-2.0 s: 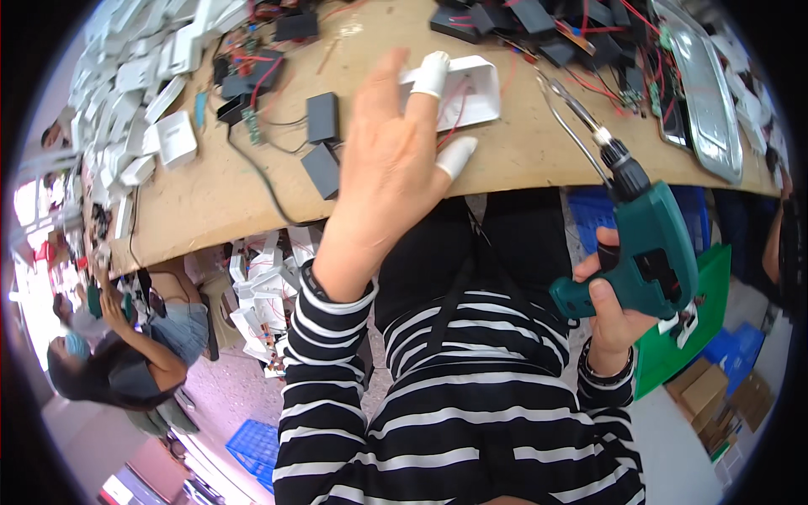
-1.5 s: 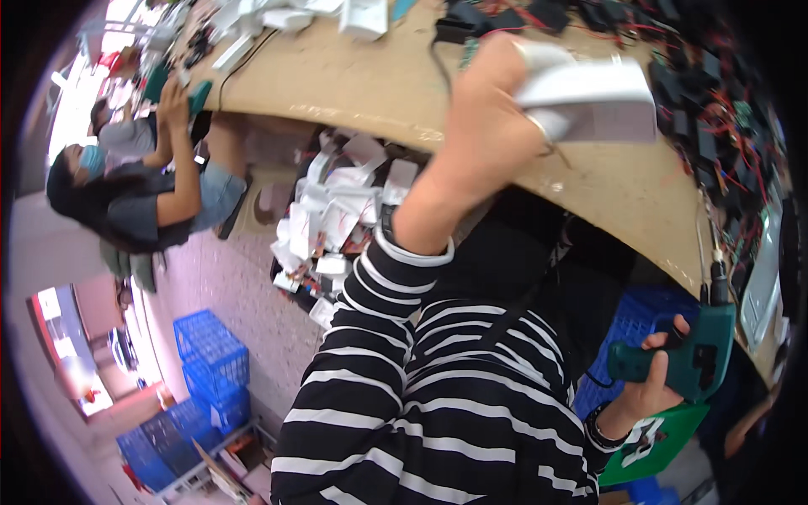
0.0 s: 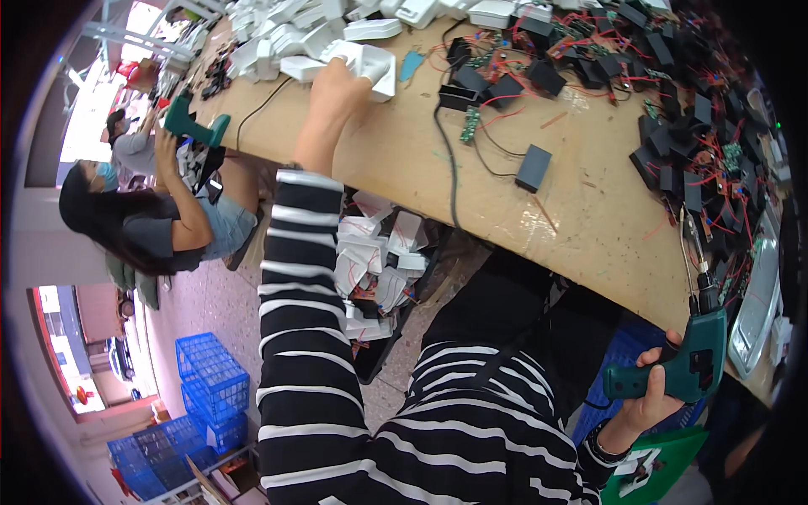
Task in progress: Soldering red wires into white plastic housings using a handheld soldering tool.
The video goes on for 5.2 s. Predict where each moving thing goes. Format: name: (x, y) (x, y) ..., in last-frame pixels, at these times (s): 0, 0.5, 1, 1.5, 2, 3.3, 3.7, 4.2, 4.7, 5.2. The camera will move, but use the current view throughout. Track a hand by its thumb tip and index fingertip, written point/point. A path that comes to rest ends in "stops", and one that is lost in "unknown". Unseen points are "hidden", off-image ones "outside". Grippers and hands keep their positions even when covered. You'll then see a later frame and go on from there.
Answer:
green soldering gun: (694, 353) (696, 357) (695, 376) (696, 376) (697, 375) (684, 321) (681, 327) (693, 320) (681, 310) (689, 313)
white plastic housing: (364, 68) (584, 217) (613, 224) stops
circuit board with red wires and black box: (471, 125) (471, 125) (474, 136) (476, 146) (452, 164) (594, 286) (598, 293) (584, 277) (592, 287) (591, 289)
left hand: (347, 78)/(341, 69) (549, 202)/(575, 171) (538, 137)/(526, 111) (474, 129)/(470, 108) (463, 154)/(468, 129) (586, 294)/(597, 279) (582, 302)/(594, 289) (579, 295)/(585, 287) (582, 299)/(588, 291) (578, 302)/(584, 294)
right hand: (660, 367)/(693, 334) (662, 370)/(696, 338) (656, 386)/(695, 355) (658, 385)/(697, 353) (661, 384)/(698, 353) (616, 314)/(670, 290) (612, 313)/(656, 289) (634, 318)/(685, 294) (614, 311)/(667, 284) (620, 313)/(675, 287)

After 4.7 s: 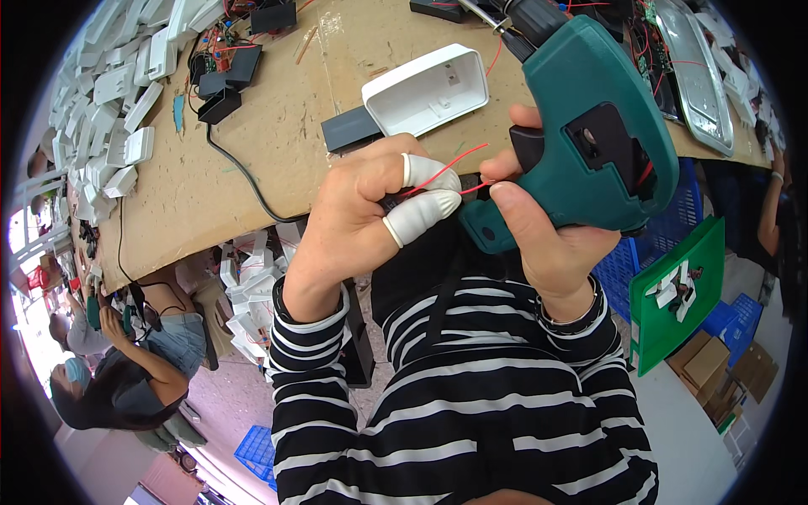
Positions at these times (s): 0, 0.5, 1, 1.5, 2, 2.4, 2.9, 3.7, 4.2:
green soldering gun: (593, 126) (607, 123) (606, 118) (605, 113) (618, 114) (594, 134) (596, 129) (588, 121) (585, 121)
circuit board with red wires and black box: (436, 184) (437, 187) (437, 188) (437, 192) (430, 188) (456, 173) (448, 180) (470, 177) (461, 181)
left hand: (447, 201)/(448, 188) (445, 208)/(445, 195) (444, 213)/(444, 205) (450, 219)/(448, 209) (438, 225)/(438, 207) (462, 191)/(454, 163) (431, 171)/(439, 130) (463, 189)/(464, 166) (452, 188)/(462, 162)
right hand: (498, 188)/(543, 107) (507, 186)/(560, 103) (495, 171)/(554, 88) (496, 165)/(550, 86) (521, 175)/(565, 95) (501, 191)/(542, 118) (508, 178)/(542, 117) (506, 184)/(542, 117) (499, 179)/(537, 112)

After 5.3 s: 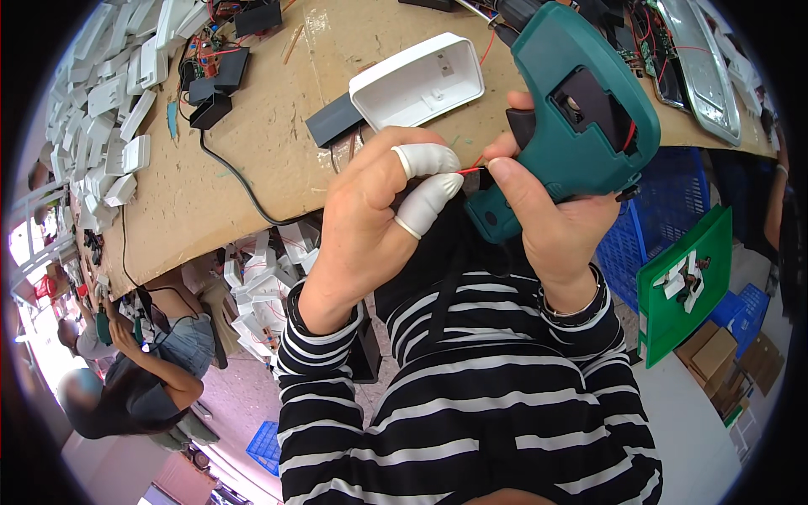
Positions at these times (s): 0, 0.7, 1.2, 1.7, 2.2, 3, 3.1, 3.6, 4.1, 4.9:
green soldering gun: (581, 104) (603, 118) (591, 109) (595, 106) (675, 177) (611, 240) (613, 236) (605, 213) (600, 202) (596, 199)
white plastic housing: (417, 83) (417, 83) (417, 83) (417, 83) (417, 83) (431, 73) stops
circuit board with red wires and black box: (460, 172) (460, 178) (464, 176) (466, 177) (434, 137) (427, 81) stops
left hand: (442, 176)/(446, 163) (443, 171)/(447, 153) (457, 187)/(453, 170) (461, 193)/(461, 170) (422, 151)/(417, 133) (417, 99)/(406, 100) (417, 99)/(407, 100) (421, 95)/(408, 93) stops
right hand: (502, 163)/(539, 99) (509, 178)/(557, 105) (505, 173)/(544, 102) (506, 167)/(542, 98) (598, 214)/(645, 138) (568, 284)/(578, 244) (566, 283)/(574, 226) (558, 273)/(572, 207) (555, 262)/(571, 197) (552, 260)/(565, 212)

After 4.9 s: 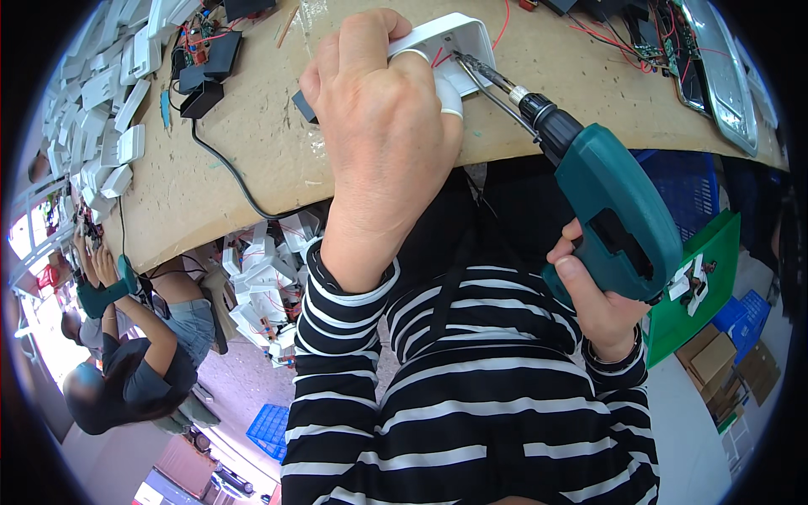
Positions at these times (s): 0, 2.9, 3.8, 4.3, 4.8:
green soldering gun: (612, 205) (651, 243) (652, 246) (634, 234) (626, 210)
left hand: (431, 81)/(415, 80) (420, 95)/(408, 86) (424, 100)/(422, 104) (425, 79)/(414, 80) (428, 79)/(415, 79)
right hand: (561, 266)/(579, 216) (584, 293)/(629, 217) (587, 293)/(633, 218) (574, 288)/(603, 216) (571, 265)/(593, 195)

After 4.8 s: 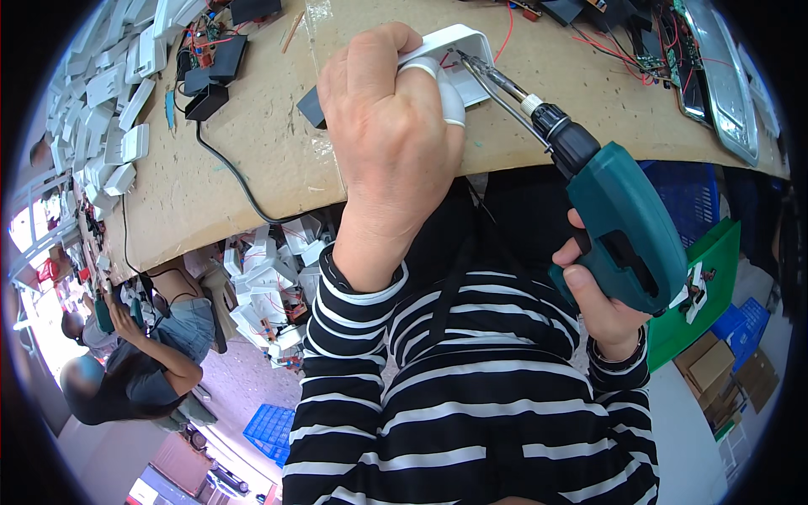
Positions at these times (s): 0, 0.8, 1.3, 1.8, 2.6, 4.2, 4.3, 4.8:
green soldering gun: (624, 221) (617, 209) (613, 208) (616, 215) (615, 228) (618, 220) (621, 223) (623, 227)
left hand: (431, 89)/(419, 89) (422, 83)/(419, 74) (420, 84)/(417, 78) (421, 86)/(417, 81) (431, 88)/(419, 82) (437, 91)/(425, 79) (435, 90)/(425, 76) (434, 87)/(426, 71)
right hand: (568, 274)/(591, 206) (565, 255)/(577, 226) (562, 253)/(575, 223) (566, 262)/(580, 214) (568, 274)/(582, 222) (566, 275)/(589, 218) stops

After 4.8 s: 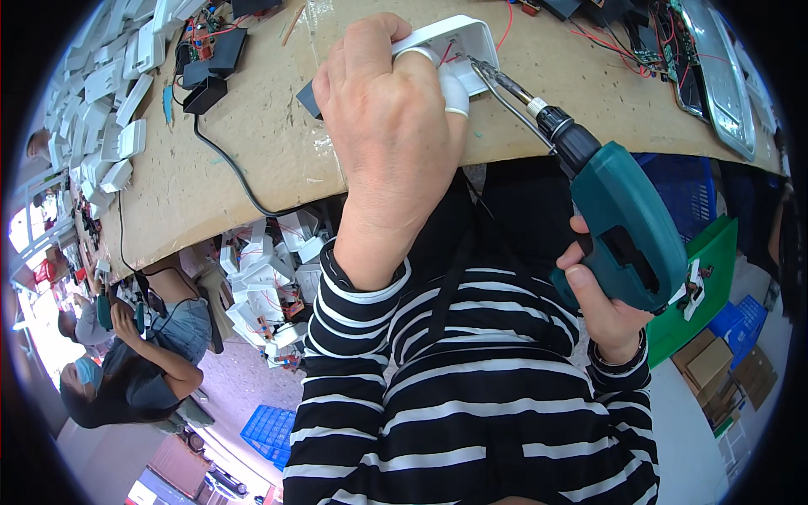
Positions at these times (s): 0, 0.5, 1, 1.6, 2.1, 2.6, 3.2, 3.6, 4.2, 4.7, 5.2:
green soldering gun: (625, 220) (625, 220) (616, 210) (619, 207) (632, 230) (655, 235) (673, 246) (663, 245) (664, 243) (641, 241) (631, 228)
white plastic housing: (441, 59) (441, 59) (442, 60) (442, 61) (443, 62) (442, 56) (421, 68) (431, 61) (436, 61) stops
circuit board with red wires and black box: (446, 58) (446, 58) (445, 59) (446, 60) (446, 60) (446, 55) (429, 70) (430, 79) (449, 69) (450, 62) (448, 58)
right hand: (569, 274)/(595, 207) (567, 273)/(592, 209) (564, 267)/(591, 200) (565, 268)/(584, 217) (570, 288)/(602, 214) (588, 286)/(631, 209) (612, 283)/(659, 212) (600, 287)/(648, 213) (598, 291)/(636, 217) (579, 297)/(615, 223) (575, 285)/(599, 213)

